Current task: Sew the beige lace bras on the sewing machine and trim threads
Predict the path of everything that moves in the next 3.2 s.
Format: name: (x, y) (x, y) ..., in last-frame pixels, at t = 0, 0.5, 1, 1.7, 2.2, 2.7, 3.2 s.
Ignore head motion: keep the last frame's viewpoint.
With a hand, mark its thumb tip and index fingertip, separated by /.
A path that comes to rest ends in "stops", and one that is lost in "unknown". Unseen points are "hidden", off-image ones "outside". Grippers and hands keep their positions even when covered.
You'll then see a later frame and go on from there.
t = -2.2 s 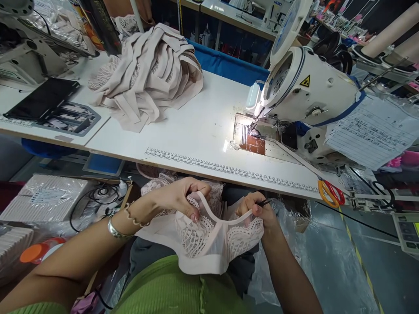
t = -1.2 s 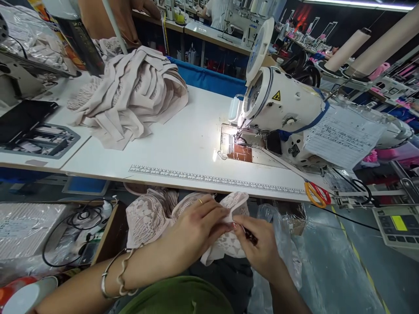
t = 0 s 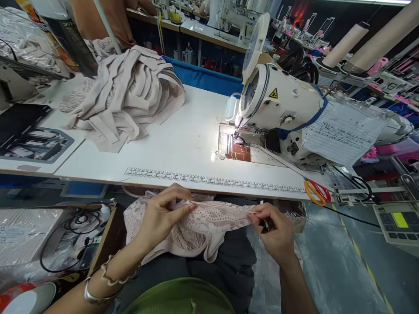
beige lace bra: (200, 227) (201, 225) (211, 232) (218, 232) (222, 230) (220, 231) (219, 231)
small black thread snips: (266, 225) (273, 218) (254, 224) (267, 215) (276, 213) (269, 217) hidden
left hand: (195, 202)/(194, 204) (199, 205)/(193, 208) (236, 222)/(230, 233) (233, 214)/(226, 226) (230, 217)/(218, 226) (243, 211)/(240, 220) (247, 206)/(243, 217)
right hand: (250, 212)/(255, 222) (257, 211)/(259, 219) (233, 223)/(238, 223) (250, 217)/(252, 219) (256, 210)/(265, 216) (246, 213)/(253, 209) (263, 201)/(248, 210)

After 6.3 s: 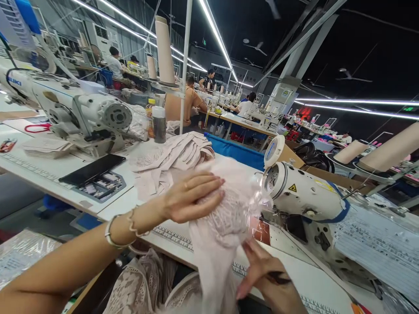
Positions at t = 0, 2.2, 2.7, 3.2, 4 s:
beige lace bra: (221, 231) (219, 244) (225, 255) (258, 257) (250, 257)
small black thread snips: (278, 278) (221, 249) (242, 257) (275, 241) (256, 231)
right hand: (247, 270)/(237, 296) (214, 240)/(219, 261) (232, 250)/(242, 269) (273, 243)/(276, 249) (259, 227)/(255, 229)

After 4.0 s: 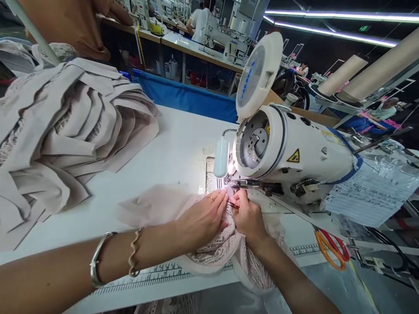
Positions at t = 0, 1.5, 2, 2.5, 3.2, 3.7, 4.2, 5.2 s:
beige lace bra: (229, 240) (233, 237) (229, 225) (227, 229) (225, 217) (227, 214) (227, 207) (229, 204)
small black thread snips: (233, 205) (234, 208) (229, 197) (243, 236) (238, 208) (240, 206) (240, 202) (246, 213)
left hand: (229, 219)/(227, 198) (217, 219)/(227, 210) unknown
right hand: (236, 199)/(232, 202) (239, 203)/(227, 193) (235, 193)/(228, 195) (243, 222)/(243, 234) (248, 207)/(227, 190) (246, 204)/(227, 192) (247, 198)/(227, 190) (253, 206)/(231, 199)

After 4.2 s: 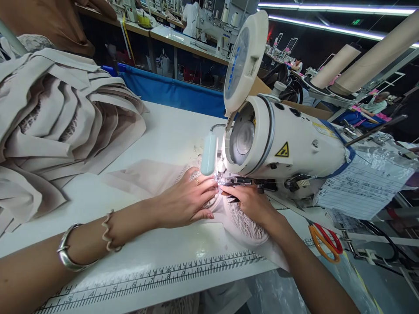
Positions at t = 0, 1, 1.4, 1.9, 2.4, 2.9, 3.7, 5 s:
beige lace bra: (219, 206) (222, 203) (219, 198) (219, 195) (220, 196) (219, 195) (218, 196) (212, 202)
small black thread snips: (233, 200) (239, 211) (234, 199) (269, 185) (260, 187) (241, 200) (234, 194) (230, 203)
left hand: (218, 213)/(218, 197) (218, 212)/(217, 199) (213, 195)/(212, 191) (210, 202)/(218, 204) (203, 205)/(207, 210) (202, 198)/(217, 198) (207, 184)/(212, 190) (203, 194)/(216, 194)
right hand: (240, 195)/(220, 188) (247, 203)/(224, 197) (243, 196)/(221, 188) (261, 184)/(260, 182) (247, 185)/(247, 182) (245, 196)/(230, 185) (237, 195)/(233, 196) (238, 196)/(221, 187)

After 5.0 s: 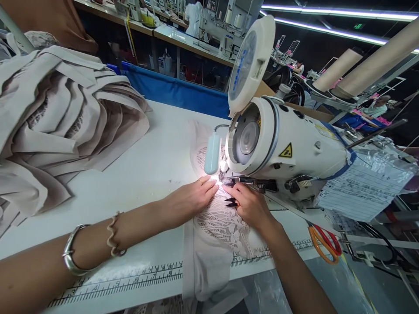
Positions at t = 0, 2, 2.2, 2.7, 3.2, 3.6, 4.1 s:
beige lace bra: (213, 201) (195, 187) (197, 186) (196, 181) (195, 177) (194, 173) (193, 169)
small black thread snips: (231, 202) (234, 210) (236, 211) (235, 211) (236, 213) (237, 210) (236, 207)
left hand: (205, 193)/(217, 193) (211, 191)/(213, 197) (209, 191)/(215, 196) (209, 189)/(217, 190) (206, 189)/(205, 198) (207, 198)/(221, 201) (208, 189)/(218, 192)
right hand: (239, 196)/(222, 187) (238, 196)/(219, 193) (235, 196)/(218, 195) (237, 197)/(222, 199) (233, 197)/(224, 203) (234, 196)/(224, 199) (241, 198)/(225, 199)

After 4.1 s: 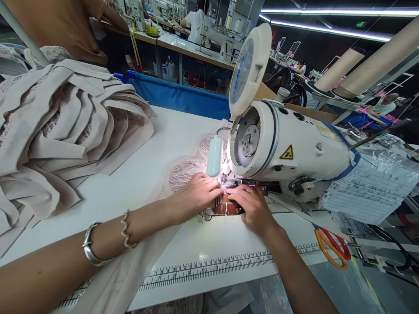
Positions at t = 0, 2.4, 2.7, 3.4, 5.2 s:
beige lace bra: (196, 172) (196, 154) stops
beige lace bra: hidden hidden outside (186, 276) (199, 251)
small black thread snips: (240, 210) (292, 280) outside (224, 247) (220, 250)
right hand: (244, 200)/(228, 202) (257, 250)/(239, 255) outside (203, 244)/(198, 231) (224, 251)/(218, 261)

